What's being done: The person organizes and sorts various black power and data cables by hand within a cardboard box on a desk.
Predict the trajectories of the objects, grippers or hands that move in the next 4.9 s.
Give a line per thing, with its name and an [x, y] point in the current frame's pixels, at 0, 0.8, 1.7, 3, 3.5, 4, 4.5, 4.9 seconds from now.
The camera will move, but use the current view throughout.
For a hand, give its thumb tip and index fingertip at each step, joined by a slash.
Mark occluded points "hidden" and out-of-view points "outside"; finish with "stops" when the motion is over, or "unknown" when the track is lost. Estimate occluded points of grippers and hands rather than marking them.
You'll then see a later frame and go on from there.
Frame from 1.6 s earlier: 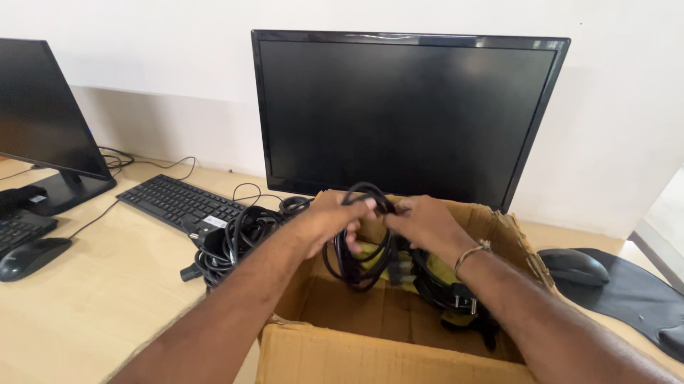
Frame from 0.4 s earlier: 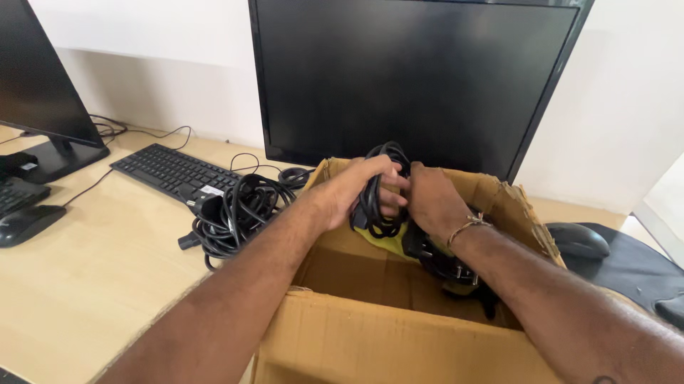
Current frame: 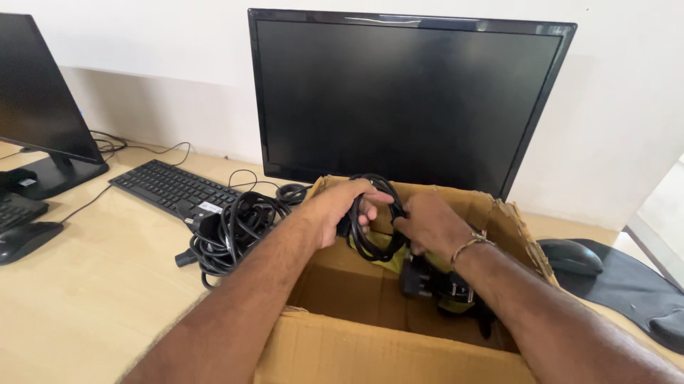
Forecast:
coiled black power cable with three-pin plug: [377, 222] [369, 239] [364, 247] [373, 249] [370, 253] [369, 252] [363, 237] [363, 236]
left hand: [377, 192]/[386, 206] [364, 207]/[361, 222] [364, 210]/[358, 219] [392, 211]/[367, 218] [374, 194]/[376, 213] [363, 204]/[375, 222] [357, 185]/[368, 195] [340, 172]/[348, 179]
right hand: [398, 223]/[406, 231] [395, 217]/[399, 222] [385, 224]/[388, 239] [398, 224]/[403, 221] [388, 223]/[389, 233] [376, 232]/[367, 217] [382, 222]/[374, 209] [370, 198]/[371, 217]

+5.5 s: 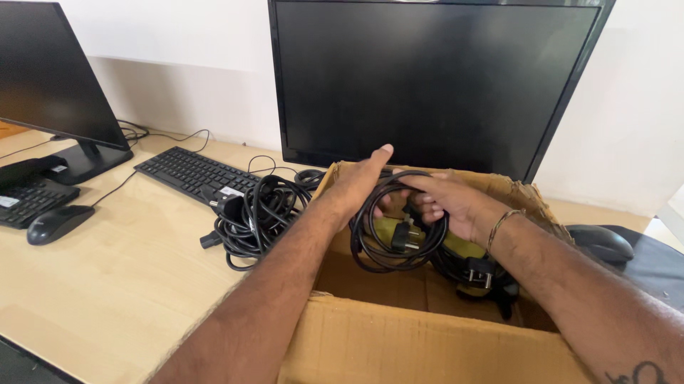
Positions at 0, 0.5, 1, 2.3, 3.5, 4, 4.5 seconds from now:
coiled black power cable with three-pin plug: [398, 222] [397, 224] [399, 242] [392, 245] [407, 223] [393, 242] [388, 244]
left hand: [384, 148]/[393, 180] [399, 207]/[400, 197] [385, 211]/[381, 201] [380, 205]/[370, 201] [395, 203]/[380, 210] [369, 213]/[369, 209] [371, 222]/[363, 214]
right hand: [402, 177]/[406, 192] [406, 202]/[408, 177] [413, 212]/[413, 213] [414, 198]/[393, 168] [421, 155]/[435, 153] [385, 215]/[389, 204] [387, 221]/[396, 221]

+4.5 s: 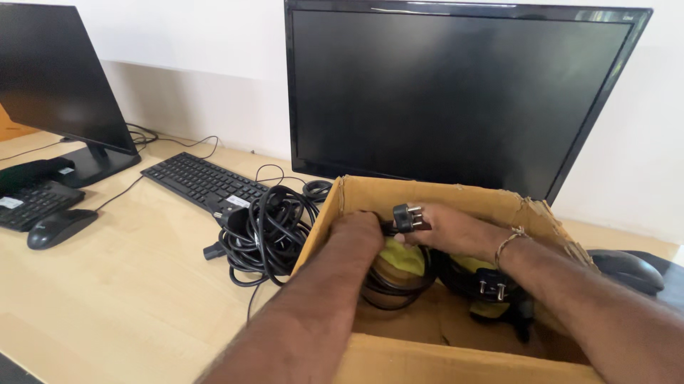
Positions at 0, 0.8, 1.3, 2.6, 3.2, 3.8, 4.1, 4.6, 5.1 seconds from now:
coiled black power cable with three-pin plug: [398, 261] [407, 259] [412, 228] [399, 257] [398, 258] [400, 253] [402, 239] [412, 238] [408, 210]
left hand: [379, 237]/[371, 228] [392, 219]/[373, 220] [396, 179]/[383, 199] [390, 222]/[378, 228] [384, 234]/[373, 231] [379, 213]/[362, 208] [371, 191]/[365, 200] [399, 217]/[384, 227] [398, 174]/[394, 188]
right hand: [398, 237]/[407, 237] [409, 204]/[416, 184] [415, 178]/[428, 141] [406, 242]/[390, 219] [413, 234]/[407, 207] [418, 232]/[417, 211] [419, 206]/[417, 191] [418, 201]/[416, 208] [421, 198]/[422, 203]

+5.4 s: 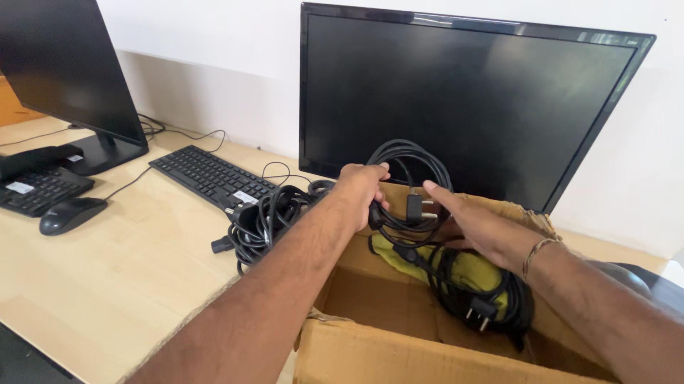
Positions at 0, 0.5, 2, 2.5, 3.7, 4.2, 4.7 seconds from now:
coiled black power cable with three-pin plug: [410, 193] [410, 199] [391, 281] [372, 280] stops
looped black power cable with white label: hidden hidden hidden hidden [293, 205] [304, 181] [336, 160]
left hand: [385, 163]/[386, 177] [360, 169]/[375, 188] [386, 226]/[379, 216] [295, 192]/[284, 179] [303, 168]/[284, 176] [262, 148]/[281, 176] [292, 163]/[288, 176]
right hand: [426, 186]/[417, 210] [427, 190]/[427, 190] [425, 227]/[436, 191] [334, 180]/[335, 164] [298, 167]/[302, 177] [309, 119]/[316, 141] [355, 70]/[355, 99]

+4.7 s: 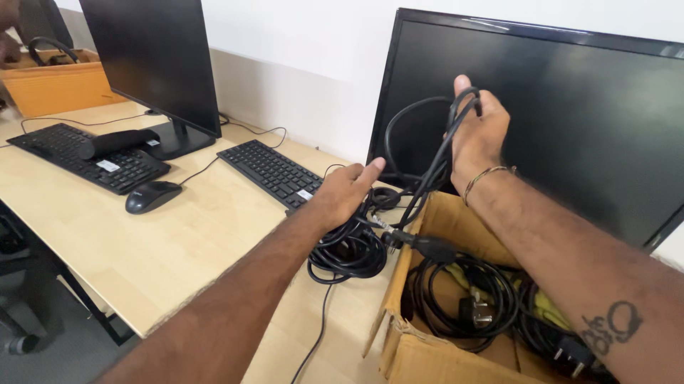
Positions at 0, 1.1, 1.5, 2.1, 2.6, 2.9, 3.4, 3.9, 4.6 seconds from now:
looped black power cable with white label: [425, 171] [457, 106] [495, 95] [422, 128] [351, 148] [336, 162] [359, 152] [424, 199] [506, 252]
left hand: [376, 169]/[365, 181] [485, 99]/[457, 33] [509, 58]/outside [406, 81]/[394, 74] [317, 124]/[318, 122] [309, 169]/[316, 163] [333, 165]/[345, 156] [388, 184]/[401, 184] [539, 214]/[528, 228]
right hand: [462, 80]/[455, 109] [487, 29]/[490, 62] [514, 38]/[539, 6] [386, 221]/[376, 210] [365, 200]/[364, 193] [382, 183]/[379, 167] [415, 156]/[407, 133] [456, 259]/[465, 246] [555, 219]/[578, 174]

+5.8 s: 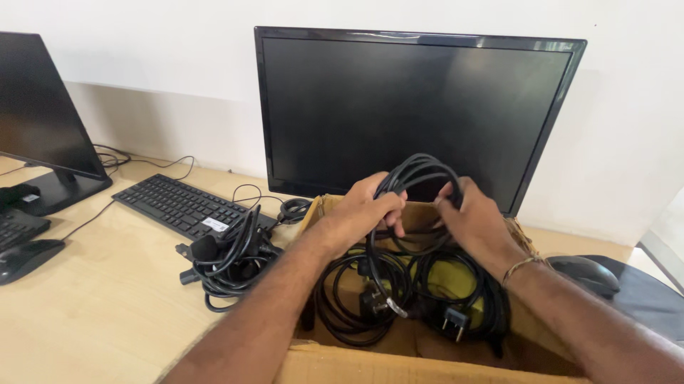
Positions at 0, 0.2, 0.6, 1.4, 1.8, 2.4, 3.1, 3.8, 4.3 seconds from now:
looped black power cable with white label: [415, 213] [411, 216] [405, 243] [405, 232] [392, 238] [402, 235] [389, 220] [381, 227] [383, 256]
left hand: [405, 203]/[405, 203] [406, 194]/[406, 197] [420, 217]/[419, 218] [397, 197]/[400, 205] [394, 200]/[400, 212] [384, 180]/[404, 208] [395, 187]/[402, 179] [411, 216]/[399, 198] [407, 201]/[410, 229]
right hand: [438, 199]/[451, 191] [428, 211]/[446, 173] [441, 205]/[433, 188] [420, 227]/[434, 197] [399, 278]/[411, 258] [430, 204]/[424, 204] [444, 238]/[437, 224] [414, 271]/[420, 275] [392, 286]/[410, 258]

